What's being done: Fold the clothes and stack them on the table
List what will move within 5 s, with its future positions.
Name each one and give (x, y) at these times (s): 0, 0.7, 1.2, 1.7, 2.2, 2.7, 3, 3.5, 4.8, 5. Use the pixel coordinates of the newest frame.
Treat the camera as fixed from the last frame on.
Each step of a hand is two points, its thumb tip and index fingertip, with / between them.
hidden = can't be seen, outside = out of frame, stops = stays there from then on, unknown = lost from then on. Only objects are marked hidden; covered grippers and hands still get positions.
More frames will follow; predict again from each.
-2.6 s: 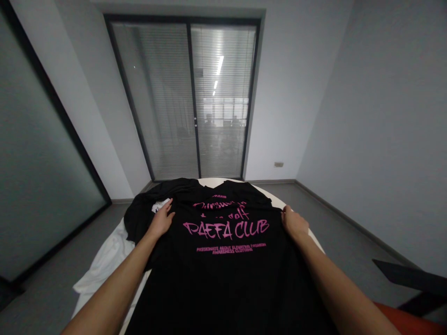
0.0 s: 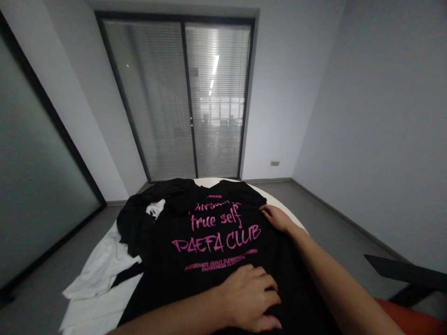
left hand: outside/(278, 303) outside/(293, 327) (321, 321)/(312, 293) (337, 326)/(336, 322) (237, 263)/(245, 249) (187, 198)/(184, 194) (185, 197)/(181, 196) unknown
right hand: (263, 211)/(259, 210) (264, 209)/(267, 210) (272, 213)/(273, 215) (277, 214)/(277, 216) (271, 211)/(274, 210) (249, 204)/(250, 201) (248, 200)/(251, 200) (251, 200)/(251, 202) (247, 202)/(249, 196) (242, 202)/(241, 199)

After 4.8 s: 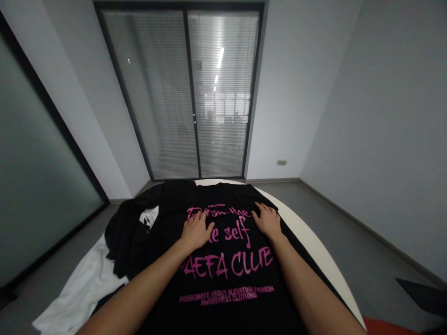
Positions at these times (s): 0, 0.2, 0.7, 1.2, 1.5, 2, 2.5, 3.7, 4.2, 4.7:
black T-shirt with pink lettering: (223, 266) (223, 267) (223, 264) (221, 263) (221, 264) (221, 262) (222, 261) (222, 254) (222, 261) (221, 265)
left hand: (212, 222)/(206, 210) (211, 228)/(207, 214) (211, 231)/(208, 220) (212, 232)/(211, 218) (213, 233)/(211, 219) (213, 233)/(212, 219) (213, 233)/(212, 220) (213, 231)/(214, 218) (214, 234)/(214, 219) (217, 235)/(214, 220)
right hand: (253, 211)/(256, 203) (248, 211)/(247, 206) (236, 209)/(237, 205) (217, 206)/(222, 199) (241, 201)/(242, 198) (254, 203)/(256, 202) (264, 192)/(262, 198) (234, 192)/(237, 189) (251, 199)/(253, 195) unknown

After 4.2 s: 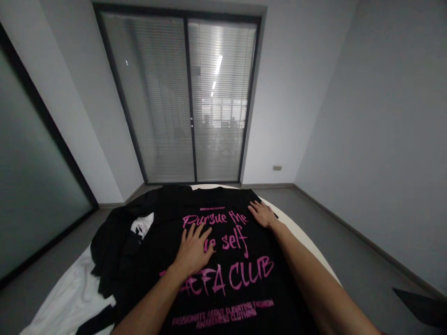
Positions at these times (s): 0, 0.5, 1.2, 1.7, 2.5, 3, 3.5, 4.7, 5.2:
black T-shirt with pink lettering: (219, 274) (218, 280) (218, 278) (217, 278) (216, 280) (214, 288) (210, 293) (206, 279) (206, 275)
left hand: (211, 244)/(211, 229) (215, 246)/(211, 229) (248, 269)/(246, 245) (236, 247)/(233, 232) (227, 248)/(227, 228) (236, 248)/(238, 239) (232, 251)/(231, 234) (240, 311)/(251, 284) (241, 312)/(249, 280)

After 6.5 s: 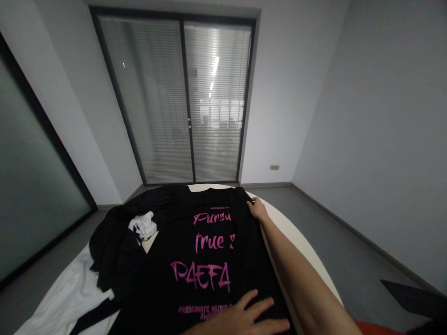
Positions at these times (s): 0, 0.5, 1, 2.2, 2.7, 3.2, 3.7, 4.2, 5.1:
black T-shirt with pink lettering: (212, 273) (211, 275) (211, 278) (212, 280) (211, 279) (213, 279) (215, 283) (212, 279) (207, 263)
left hand: outside/(284, 332) outside outside outside outside unknown
right hand: (248, 202)/(250, 201) (253, 215)/(251, 210) (252, 217)/(249, 213) (239, 230)/(238, 215) (256, 224)/(257, 227) (255, 226)/(254, 215) (240, 234)/(237, 222) (237, 232)/(233, 224) (216, 200)/(215, 196)

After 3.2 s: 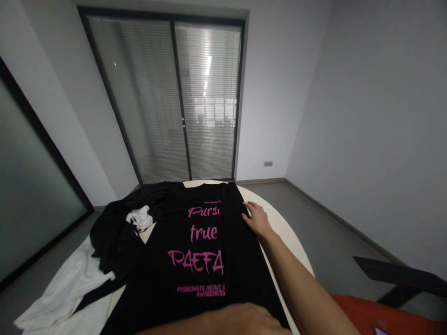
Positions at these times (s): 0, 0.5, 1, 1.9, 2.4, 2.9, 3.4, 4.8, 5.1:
black T-shirt with pink lettering: (206, 262) (205, 261) (204, 259) (199, 247) (200, 247) (204, 251) stops
right hand: (243, 214)/(243, 204) (229, 221)/(228, 212) (226, 220)/(224, 213) (209, 193)/(208, 190) (205, 196)/(204, 193) (204, 200)/(205, 195) (204, 200)/(205, 197) (187, 199)/(190, 191) (186, 198)/(184, 192)

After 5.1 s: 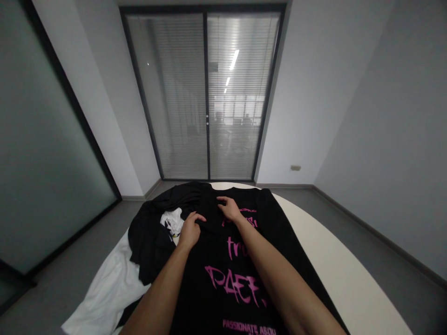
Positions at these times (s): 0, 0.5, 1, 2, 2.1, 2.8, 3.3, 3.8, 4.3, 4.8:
black T-shirt with pink lettering: (238, 272) (240, 272) (240, 273) (239, 271) (239, 270) (240, 271) (245, 272) (251, 275) (255, 277) (266, 279)
left hand: (194, 227)/(205, 220) (198, 218)/(205, 218) (200, 218)/(203, 212) (198, 221)/(197, 210) (198, 220)/(197, 210) (199, 218)/(197, 211) (221, 226)/(220, 215) (221, 254)/(221, 247) (230, 277)/(230, 273) (262, 307)/(274, 303)
right hand: (219, 205)/(217, 198) (230, 205)/(227, 200) (210, 217)/(212, 207) (235, 202)/(232, 200) (236, 201)/(232, 199) (222, 201)/(221, 199) (213, 207)/(220, 199) unknown

